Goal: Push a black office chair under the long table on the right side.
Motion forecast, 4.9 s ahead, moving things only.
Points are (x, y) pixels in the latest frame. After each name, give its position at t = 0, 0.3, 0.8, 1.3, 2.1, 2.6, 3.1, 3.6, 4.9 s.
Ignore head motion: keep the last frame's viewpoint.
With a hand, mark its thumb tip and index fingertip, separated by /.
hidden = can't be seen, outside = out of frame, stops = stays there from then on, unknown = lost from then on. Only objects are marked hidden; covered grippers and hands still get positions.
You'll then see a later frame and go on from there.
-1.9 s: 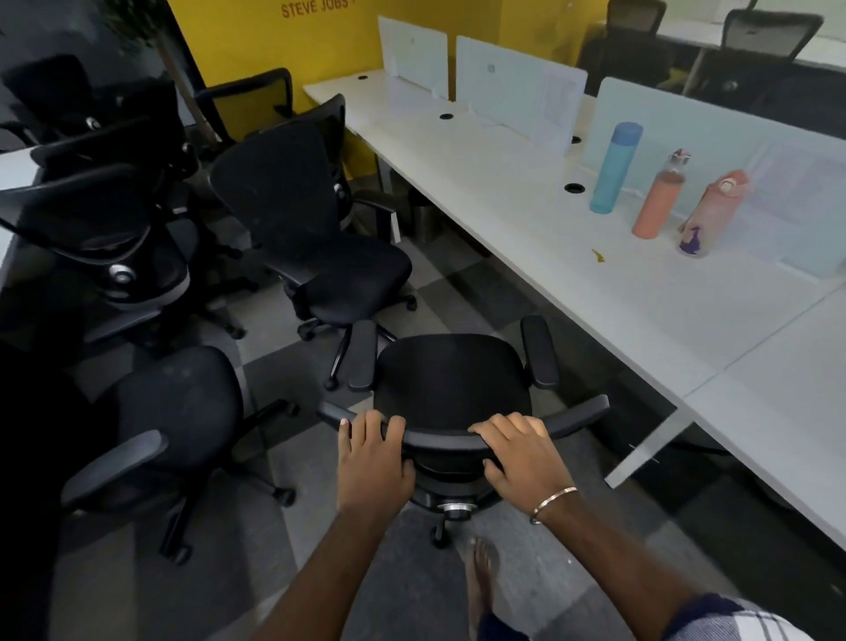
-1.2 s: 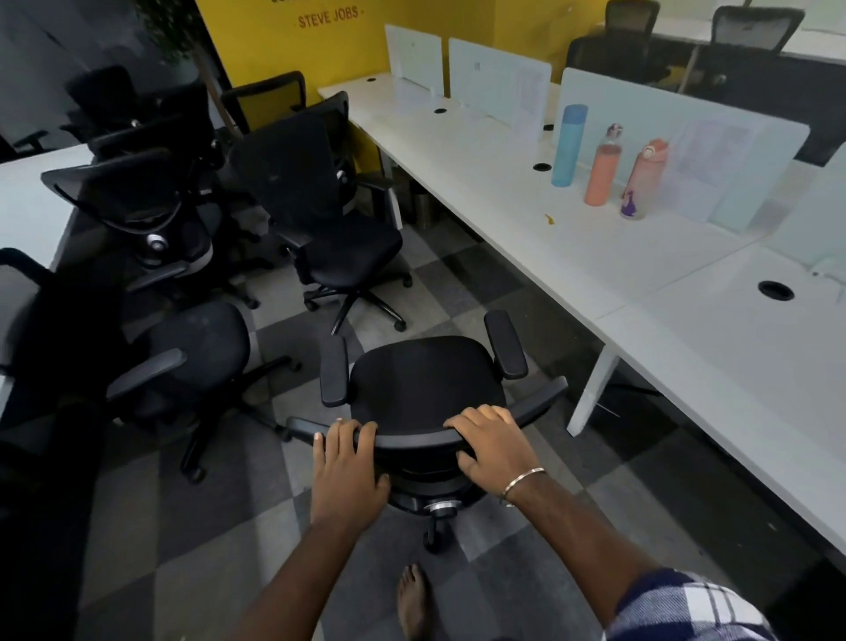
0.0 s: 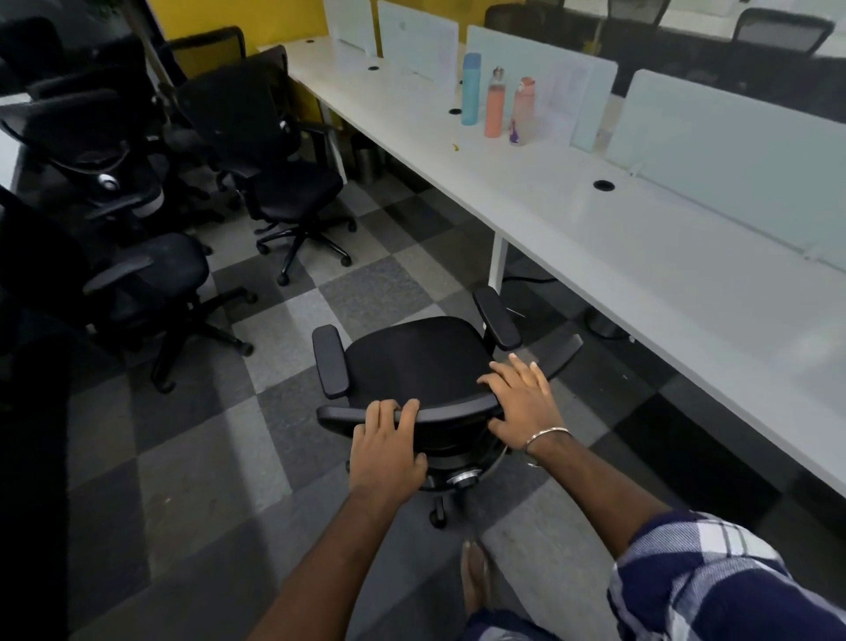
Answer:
black mesh-back office chair: (423, 386) (473, 431) (607, 516) outside outside outside hidden outside outside
left hand: (425, 449)/(412, 397) (478, 516)/(461, 455) (589, 614)/(540, 548) outside outside outside outside outside outside
right hand: (492, 423)/(479, 380) (554, 478)/(532, 432) (675, 575)/(640, 524) outside outside outside unknown

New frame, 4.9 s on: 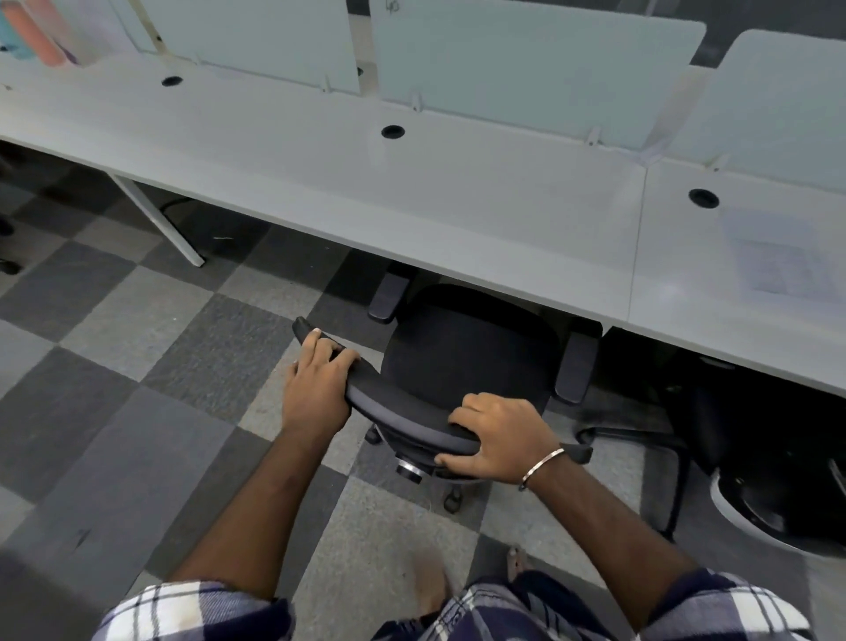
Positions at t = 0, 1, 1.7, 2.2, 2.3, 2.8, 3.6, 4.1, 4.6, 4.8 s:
black mesh-back office chair: (456, 374) (476, 347) (471, 379) (472, 383) (474, 381) (476, 378) (485, 379) (472, 383) (462, 387) (461, 381)
left hand: (342, 388)/(357, 357) (362, 372)/(372, 342) (337, 435)/(353, 394) (331, 446)/(344, 400) (331, 449)/(344, 400) (331, 450)/(343, 399) (346, 437)/(354, 394) (340, 439)/(354, 397) (341, 436)/(359, 397) (347, 423)/(361, 388)
right hand: (441, 451)/(462, 424) (461, 400)/(466, 380) (482, 385)/(468, 401) (598, 400)/(608, 406) (597, 391)/(613, 397) (572, 383)/(582, 390) (527, 395)/(526, 387) (489, 474)/(476, 434) (473, 485)/(483, 450) (473, 472)/(487, 439)

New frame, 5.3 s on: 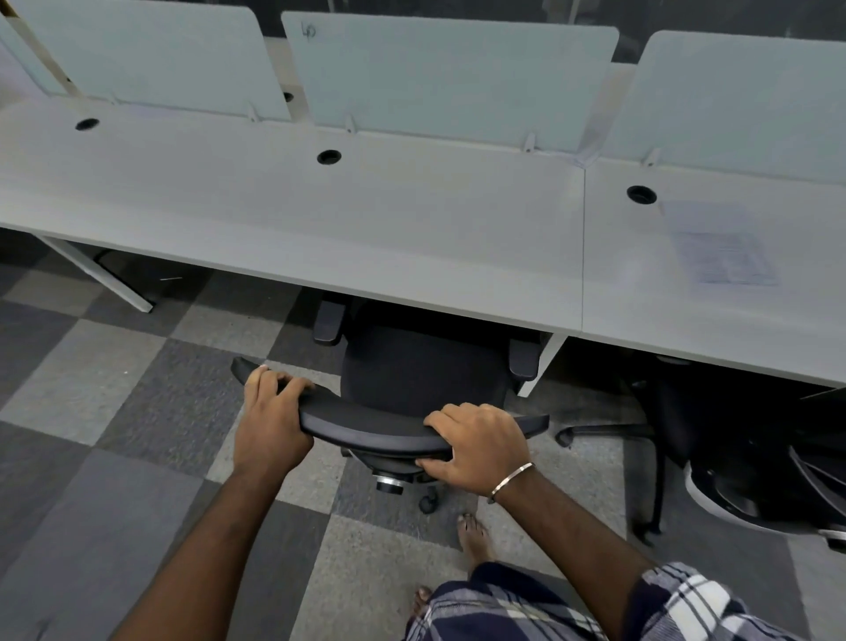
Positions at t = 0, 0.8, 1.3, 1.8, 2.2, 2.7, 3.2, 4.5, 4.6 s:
black mesh-back office chair: (416, 390) (401, 342) (363, 362) (366, 352) (400, 337) (420, 328) (428, 317) (445, 323) (448, 325)
left hand: (300, 431)/(307, 398) (312, 358)/(315, 314) (329, 396)/(318, 326) (332, 380)/(330, 322) (365, 364)/(360, 309) (385, 354)/(399, 329) (390, 342)/(402, 318) (409, 336)/(419, 310) (411, 337)/(420, 311)
right hand: (422, 461)/(437, 430) (419, 377)/(432, 350) (397, 405)/(422, 379) (400, 404)/(431, 382) (433, 381)/(459, 357) (439, 361)/(460, 339) (492, 303)/(494, 329) (503, 294)/(513, 323) (506, 291)/(516, 320)

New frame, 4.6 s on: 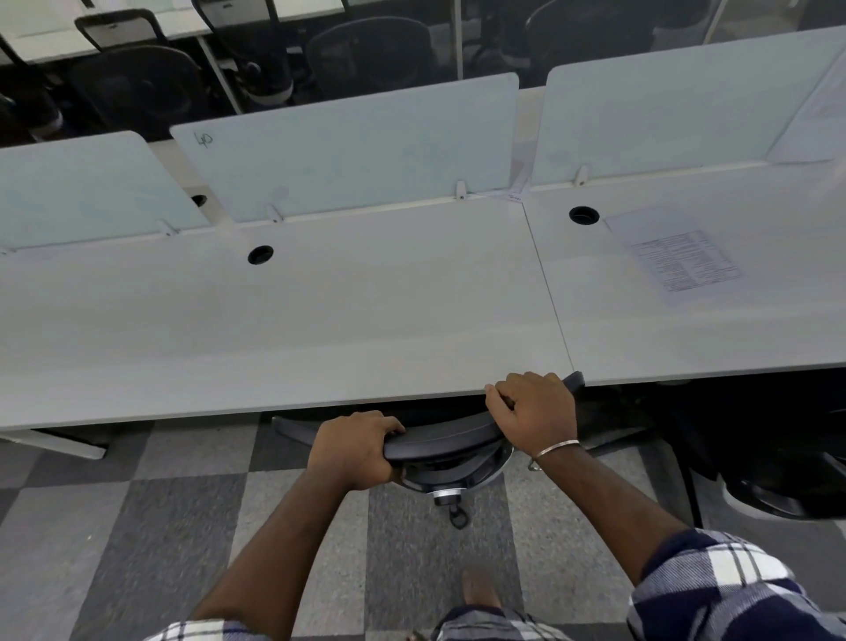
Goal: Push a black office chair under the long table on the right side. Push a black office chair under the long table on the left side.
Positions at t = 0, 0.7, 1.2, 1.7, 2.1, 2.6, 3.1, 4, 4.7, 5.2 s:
black mesh-back office chair: (443, 445) (429, 452) (369, 471) (295, 511) hidden hidden hidden hidden hidden hidden
left hand: (404, 465)/(404, 424) (377, 475)/(373, 426) (292, 522)/(269, 456) outside/(22, 598) outside outside outside outside unknown
right hand: (493, 384)/(514, 412) (476, 405)/(481, 426) (342, 450)/(343, 426) (91, 560)/(101, 509) outside outside outside outside outside unknown

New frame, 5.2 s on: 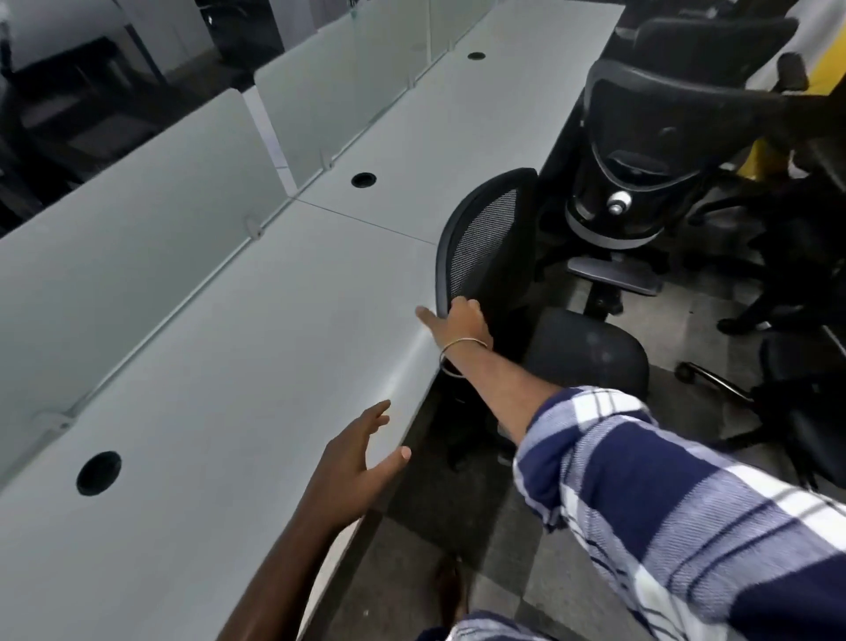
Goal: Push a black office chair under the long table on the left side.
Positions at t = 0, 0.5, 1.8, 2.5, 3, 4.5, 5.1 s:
black mesh-back office chair with smudged seat: (549, 337) (554, 368) (566, 440) (584, 527) (575, 596) outside outside
left hand: (405, 446)/(387, 399) (424, 418)/(414, 378) (646, 616)/(644, 572) outside outside unknown
right hand: (422, 307)/(449, 314) (470, 372)/(488, 368) outside/(771, 605) outside outside unknown

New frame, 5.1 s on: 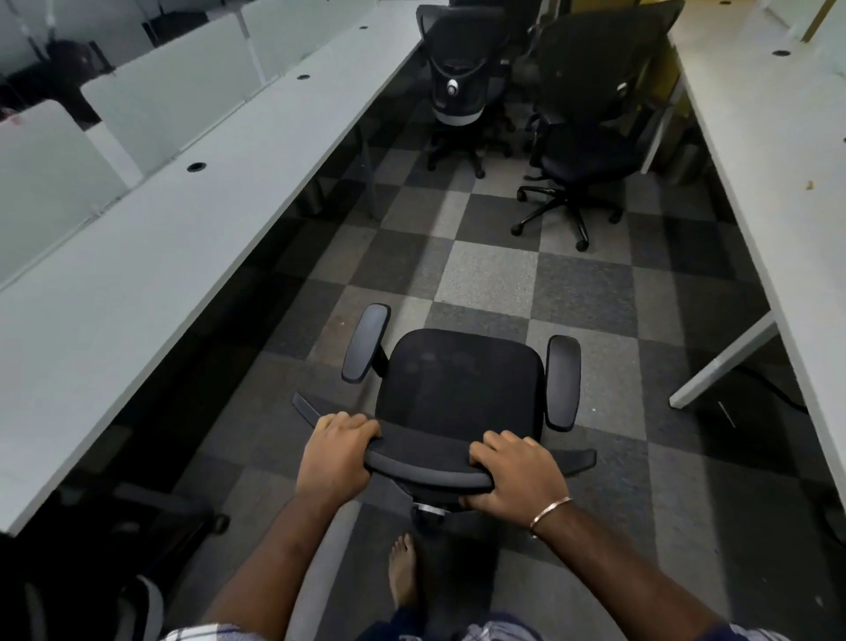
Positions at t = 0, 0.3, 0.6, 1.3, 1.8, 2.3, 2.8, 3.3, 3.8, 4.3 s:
black mesh-back office chair with smudged seat: (456, 407) (484, 489) (486, 531) (477, 527) (480, 485) (440, 440) (343, 393) (303, 358) (296, 325) (275, 320)
left hand: (362, 470)/(376, 451) (372, 577)/(387, 551) outside/(394, 613) outside/(415, 637) (426, 578)/(423, 562) (396, 534)/(391, 517) (321, 488)/(318, 464) (325, 429)/(312, 415) (316, 399)/(302, 385) (297, 397)/(281, 385)
right hand: (468, 508)/(486, 477) (489, 609)/(522, 584) (516, 637)/outside (558, 580)/(577, 599) (559, 501)/(573, 518) (510, 425)/(522, 441) (410, 365)/(422, 377) (371, 312)/(381, 319) (335, 295)/(348, 302) (317, 302)/(334, 306)

